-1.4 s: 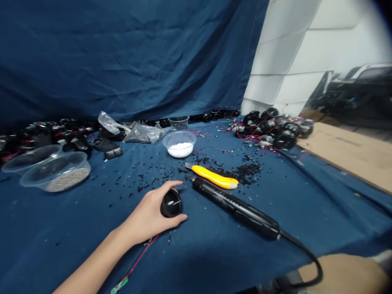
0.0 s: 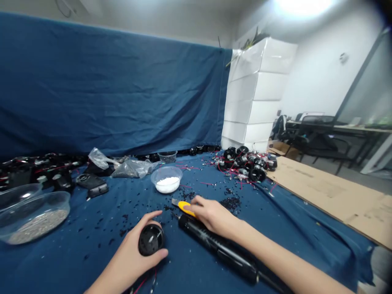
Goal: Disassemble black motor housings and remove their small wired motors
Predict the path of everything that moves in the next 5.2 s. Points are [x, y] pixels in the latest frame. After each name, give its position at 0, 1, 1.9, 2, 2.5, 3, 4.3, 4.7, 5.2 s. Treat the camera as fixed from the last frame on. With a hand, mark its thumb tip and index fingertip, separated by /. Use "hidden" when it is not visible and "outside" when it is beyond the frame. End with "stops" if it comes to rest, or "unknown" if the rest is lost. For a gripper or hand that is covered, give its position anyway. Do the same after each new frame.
round black motor housing with wires: [151, 239] [140, 232] [142, 233] [142, 233] [125, 225] [107, 217] [148, 243] stops
black corded electric screwdriver: [217, 247] [196, 233] [196, 169] [193, 172] [204, 165] [232, 148] [177, 195] stops
left hand: [162, 244]/[162, 212] [157, 234]/[154, 209] [155, 236]/[151, 205] [155, 235]/[151, 205] unknown
right hand: [196, 212]/[184, 209] [189, 251]/[184, 222] [185, 143]/[190, 152] [177, 148]/[182, 156] [191, 142]/[199, 157] [242, 111]/[244, 116] [158, 169]/[166, 171] [155, 171]/[165, 174] [157, 171]/[165, 175]

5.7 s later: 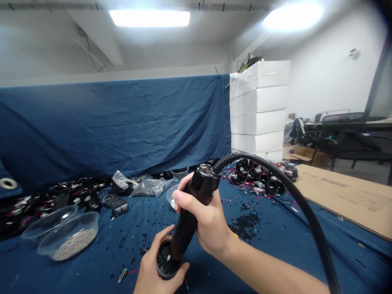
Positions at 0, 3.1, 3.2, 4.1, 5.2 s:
round black motor housing with wires: [168, 260] [177, 292] outside [181, 291] [178, 288]
left hand: [180, 259]/[173, 230] outside/[187, 248] outside/[186, 248] outside/[189, 257] outside/[188, 254]

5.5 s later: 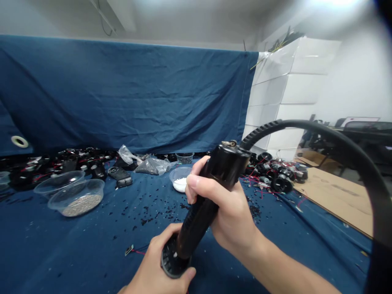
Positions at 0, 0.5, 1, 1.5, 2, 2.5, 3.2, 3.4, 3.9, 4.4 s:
black corded electric screwdriver: [209, 199] [211, 196] [213, 198] [213, 200] [211, 201] [212, 200] [211, 200] [212, 201] [225, 190] [216, 194]
left hand: [187, 268]/[187, 232] [188, 263]/[186, 230] [189, 263]/[188, 231] [189, 264]/[188, 237] [188, 265]/[186, 239] [188, 264]/[186, 237] [187, 265]/[186, 239] [187, 266]/[186, 240] [187, 271]/[186, 237] [191, 271]/[188, 246]
right hand: [187, 177]/[191, 183] [189, 174]/[193, 181] [186, 183]/[193, 191] [181, 186]/[190, 195] [181, 189]/[189, 200] [181, 187]/[188, 196] [180, 190]/[186, 193] [180, 191]/[186, 193] [206, 167]/[211, 177] [192, 174]/[197, 183]

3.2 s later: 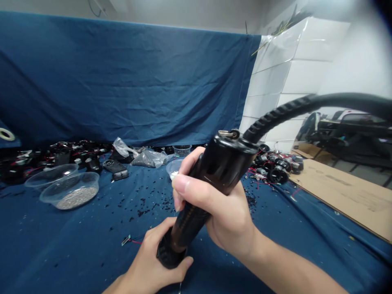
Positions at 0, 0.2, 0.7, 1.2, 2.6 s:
round black motor housing with wires: [171, 251] [171, 252] [172, 251] [173, 253] [174, 260]
black corded electric screwdriver: [206, 190] [208, 191] [222, 179] [213, 183] [210, 183]
left hand: [184, 253]/[182, 229] [183, 255]/[182, 230] [184, 259]/[182, 227] [187, 259]/[184, 235] [183, 265]/[182, 235]
right hand: [172, 180]/[179, 184] [172, 181]/[179, 183] [202, 155]/[207, 165] [186, 162]/[192, 173] [177, 185]/[187, 184]

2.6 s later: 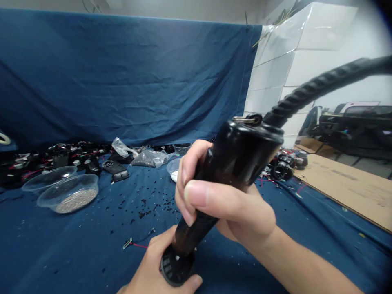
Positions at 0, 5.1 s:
round black motor housing with wires: [177, 265] [190, 250]
black corded electric screwdriver: [217, 186] [246, 183]
right hand: [177, 190]/[189, 188] [252, 160]/[250, 165]

